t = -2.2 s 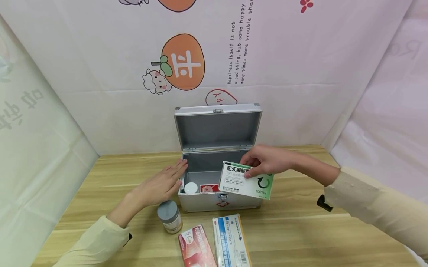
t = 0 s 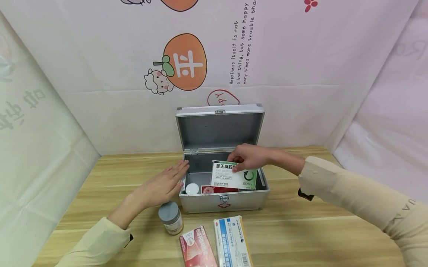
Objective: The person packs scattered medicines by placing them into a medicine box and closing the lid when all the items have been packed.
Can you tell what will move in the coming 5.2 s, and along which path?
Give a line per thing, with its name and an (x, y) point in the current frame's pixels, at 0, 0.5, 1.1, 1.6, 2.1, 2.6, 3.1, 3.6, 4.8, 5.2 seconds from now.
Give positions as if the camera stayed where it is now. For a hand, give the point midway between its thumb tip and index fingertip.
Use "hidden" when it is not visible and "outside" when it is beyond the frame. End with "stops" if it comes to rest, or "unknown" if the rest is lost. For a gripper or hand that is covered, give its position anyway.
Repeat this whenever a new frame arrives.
green and white medicine carton: (234, 175) (232, 178) (227, 179) (223, 181) (222, 183) (221, 184) (220, 187) stops
right hand: (235, 172) (234, 174) (229, 175) (227, 177) (226, 178) (224, 182) (223, 186) stops

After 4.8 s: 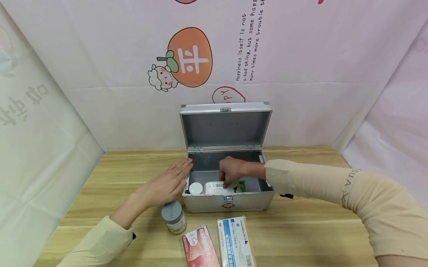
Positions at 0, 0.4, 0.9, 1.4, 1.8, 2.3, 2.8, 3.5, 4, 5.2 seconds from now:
blue, white and yellow medicine carton: (236, 243) (236, 243) (236, 243) (236, 243) (236, 243) (236, 243) (236, 243) (236, 243) (238, 253) (247, 246)
right hand: (226, 187) (227, 185) (226, 179) (231, 183) (233, 196) (232, 219) (230, 238) (233, 253) (233, 253) (245, 242)

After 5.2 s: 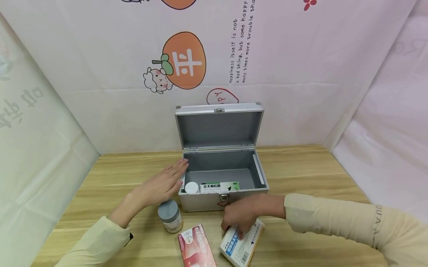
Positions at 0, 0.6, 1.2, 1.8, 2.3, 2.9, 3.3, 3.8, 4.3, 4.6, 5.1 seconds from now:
blue, white and yellow medicine carton: (241, 242) (243, 244) (241, 243) (242, 240) (246, 236) (248, 230) (249, 226) (247, 218) (245, 210) (244, 206) (242, 196)
right hand: (239, 238) (242, 237) (241, 236) (242, 233) (246, 230) (248, 225) (248, 221) (247, 213) (246, 206) (246, 202) (243, 192)

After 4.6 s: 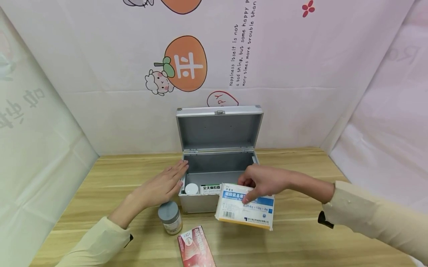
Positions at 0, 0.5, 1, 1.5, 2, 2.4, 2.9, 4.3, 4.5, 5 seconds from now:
blue, white and yellow medicine carton: (245, 206) (242, 196) (241, 186) (240, 181) (238, 176) (236, 171) (232, 168) (223, 181) stops
right hand: (246, 202) (243, 192) (240, 183) (239, 178) (237, 172) (235, 167) (231, 165) (223, 181) stops

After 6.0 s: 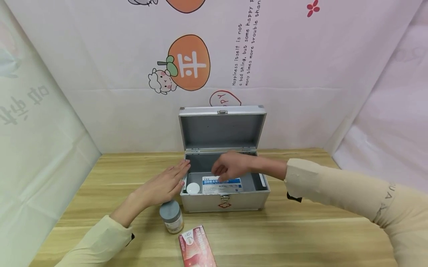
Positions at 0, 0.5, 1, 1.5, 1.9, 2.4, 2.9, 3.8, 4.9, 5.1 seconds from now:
red medicine carton: (197, 249) (197, 249) (197, 249) (197, 249) (197, 249) (197, 252) (197, 254) (200, 258) (209, 252) (209, 251)
right hand: (219, 178) (218, 191) (216, 219) (211, 242) (207, 253) (200, 256) (199, 264) (200, 259) (207, 250) (208, 249)

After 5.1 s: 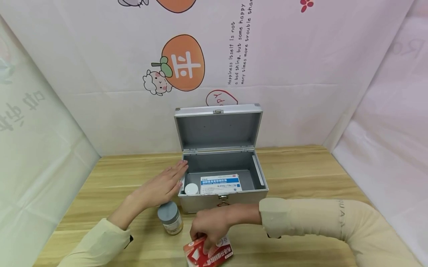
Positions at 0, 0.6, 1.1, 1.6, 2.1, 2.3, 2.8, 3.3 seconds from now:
red medicine carton: (209, 251) (215, 247) (219, 243) (224, 236) (226, 228) (227, 225) (229, 218) (233, 208)
right hand: (207, 250) (213, 245) (218, 239) (222, 233) (225, 225) (225, 222) (229, 216) (233, 205)

